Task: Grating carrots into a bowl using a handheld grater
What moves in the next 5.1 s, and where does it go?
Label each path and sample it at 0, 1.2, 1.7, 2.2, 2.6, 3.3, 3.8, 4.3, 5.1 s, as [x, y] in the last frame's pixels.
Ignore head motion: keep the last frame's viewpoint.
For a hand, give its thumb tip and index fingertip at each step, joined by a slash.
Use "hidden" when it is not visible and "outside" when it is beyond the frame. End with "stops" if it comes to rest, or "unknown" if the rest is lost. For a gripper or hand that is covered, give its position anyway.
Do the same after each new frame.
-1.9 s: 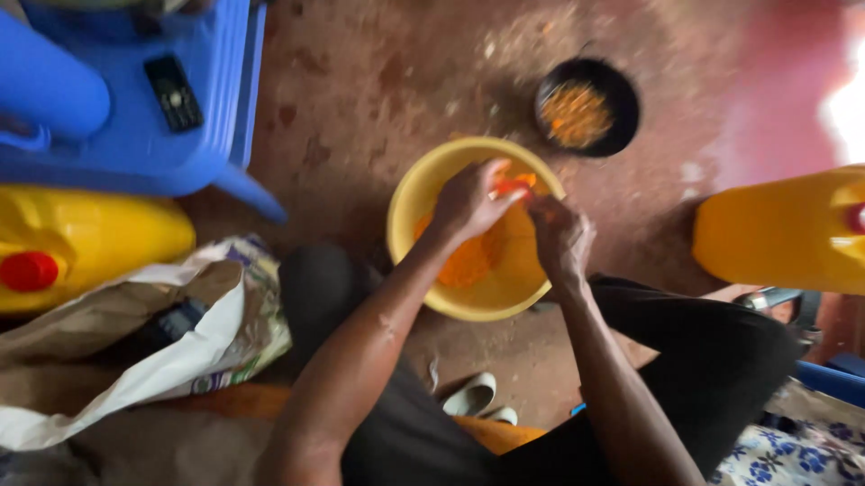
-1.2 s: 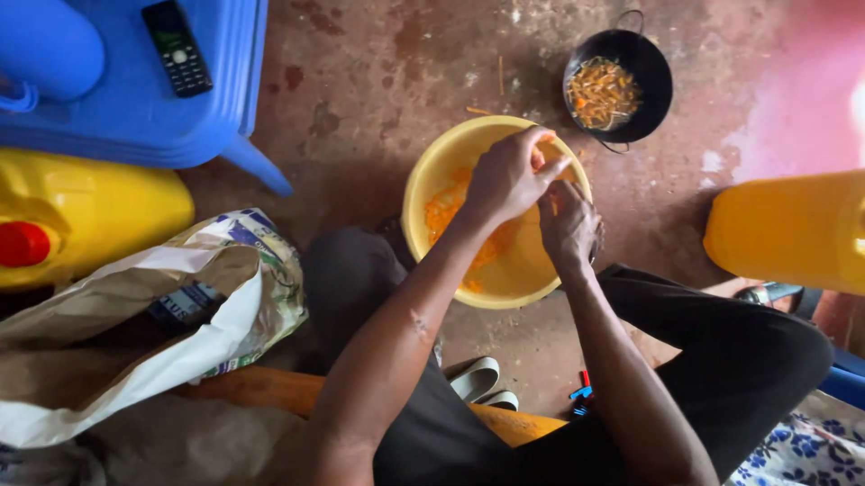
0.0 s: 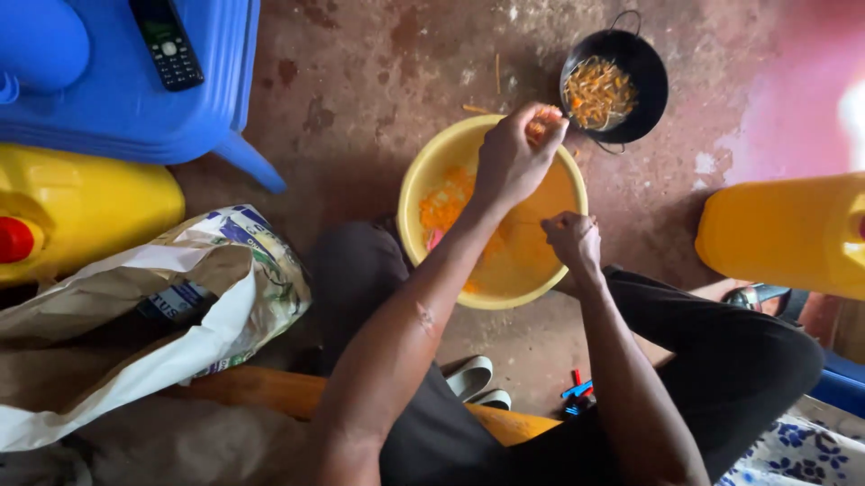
pink handheld grater: [437, 239] [437, 239] [476, 213] [524, 180] [467, 245] [455, 244] [585, 221] [542, 196] [500, 193]
peeled carrot piece: [561, 224] hidden hidden [536, 201] hidden hidden [609, 226] [634, 200] [547, 238]
left hand: [566, 124]/[560, 117] [566, 119]/[567, 115] [566, 109]/[562, 110] [550, 104]/[548, 107] [549, 101]/[549, 106] [540, 107]/[542, 108] [575, 195]/[564, 194] [546, 202]/[538, 188] [500, 197]/[494, 207]
right hand: [543, 222]/[549, 228] [477, 237]/[484, 237] [482, 226]/[496, 227] [530, 194]/[535, 199] [464, 243]/[475, 250] [457, 251]/[460, 245] [602, 229]/[595, 229] [617, 209]/[633, 173] [539, 243]/[545, 230]

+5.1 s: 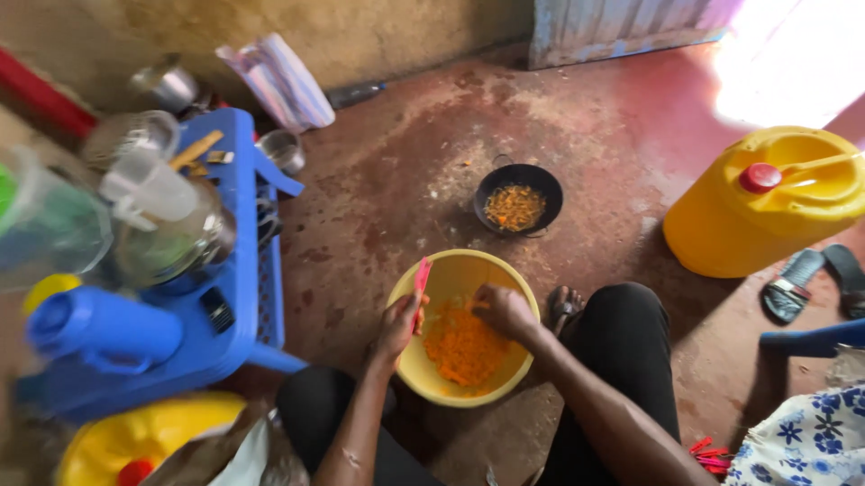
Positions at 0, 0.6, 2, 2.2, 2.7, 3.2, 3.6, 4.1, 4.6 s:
pink handheld grater: [420, 290] [422, 247] [444, 293] [446, 298] [448, 300] [457, 306] [451, 301] stops
peeled carrot piece: [480, 305] hidden [454, 289] [458, 284] [459, 293] [469, 296] [465, 307] [470, 308] [477, 303]
left hand: [419, 293]/[427, 302] [423, 262]/[436, 274] [428, 265]/[437, 261] [438, 265]/[449, 261] [442, 274]/[453, 270] [451, 279]/[463, 278] [444, 274]/[456, 269] [448, 277]/[461, 275] [447, 274]/[462, 272]
right hand: [474, 311]/[477, 301] [470, 403]/[469, 390] [450, 294]/[450, 281] [460, 288]/[459, 276] [458, 295]/[455, 288] [470, 300]/[465, 292] [465, 312]/[458, 301] [472, 314]/[465, 304] [479, 309]/[476, 301]

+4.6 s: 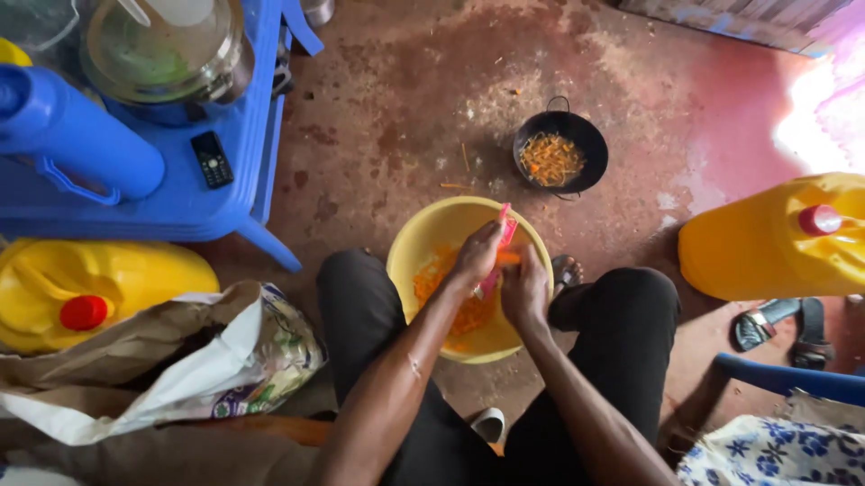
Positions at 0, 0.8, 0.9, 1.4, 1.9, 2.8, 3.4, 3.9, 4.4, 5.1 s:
left hand: [503, 221]/[513, 223] [508, 221]/[515, 220] [512, 223]/[516, 224] [509, 227]/[520, 231] [504, 227]/[513, 232] [488, 205]/[493, 201] [495, 208]/[503, 207] [498, 207]/[507, 209] [503, 212]/[512, 213] [504, 232]/[504, 221]
right hand: [509, 265]/[507, 256] [508, 263]/[510, 252] [515, 252]/[519, 243] [514, 252]/[519, 246] [505, 261]/[511, 249] [514, 255]/[518, 239] [505, 251]/[510, 236] [504, 249]/[511, 235] [509, 248]/[513, 238] [505, 270]/[507, 254]

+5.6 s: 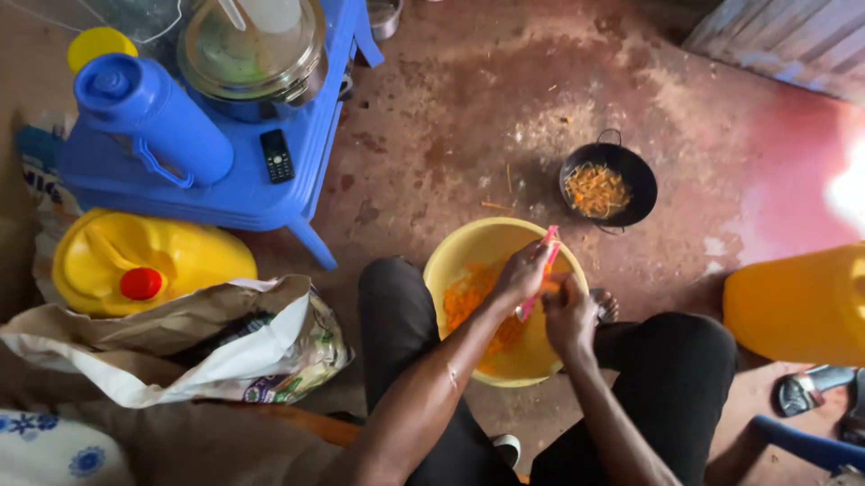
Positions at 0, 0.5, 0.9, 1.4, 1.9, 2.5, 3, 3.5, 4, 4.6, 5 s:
peeled carrot piece: [557, 278] [551, 284] [562, 270] [560, 273] [559, 266] [549, 261] [552, 264] [561, 265] [559, 266] [545, 282] [560, 264]
right hand: [546, 292]/[549, 282] [547, 290]/[550, 278] [561, 273]/[562, 264] [560, 278]/[562, 273] [554, 271]/[555, 266] [553, 268]/[552, 256] [550, 275]/[556, 269] [563, 271]/[568, 270] [563, 267]/[563, 267] [539, 276]/[544, 282] [560, 275]/[563, 271]

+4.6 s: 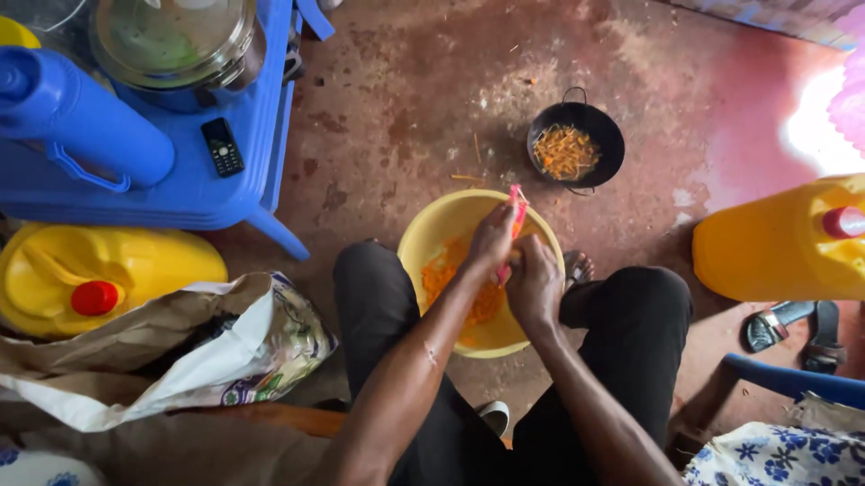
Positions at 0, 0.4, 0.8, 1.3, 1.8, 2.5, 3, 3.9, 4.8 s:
peeled carrot piece: [515, 254] [530, 234] [535, 231] [531, 231] [529, 239] [525, 231] [524, 237] [526, 236] [525, 246]
left hand: [516, 203]/[522, 202] [526, 212]/[531, 210] [533, 212]/[534, 212] [532, 210]/[530, 208] [529, 215]/[532, 217] [519, 208]/[529, 206] [527, 210]/[533, 209] [530, 210]/[534, 213] [528, 219]/[533, 226]
right hand: [508, 249]/[514, 254] [531, 244]/[534, 241] [533, 236]/[536, 239] [530, 231]/[531, 234] [525, 241]/[531, 244] [525, 239]/[528, 228] [521, 243]/[526, 239] [522, 256]/[527, 248] [524, 251]/[527, 253]

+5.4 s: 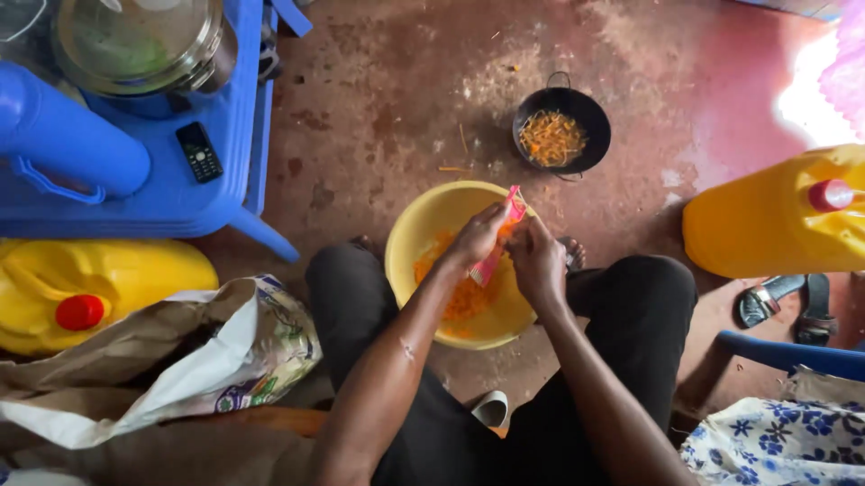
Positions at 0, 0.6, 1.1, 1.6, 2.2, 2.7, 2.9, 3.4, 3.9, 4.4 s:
right hand: [508, 239]/[514, 234] [502, 237]/[509, 228] [516, 236]/[521, 232] [508, 233]/[509, 238] [513, 233]/[516, 232] [519, 233]/[521, 233] [512, 238]/[514, 245] [512, 238]/[514, 246] [510, 247]/[507, 253] [509, 251]/[504, 253]

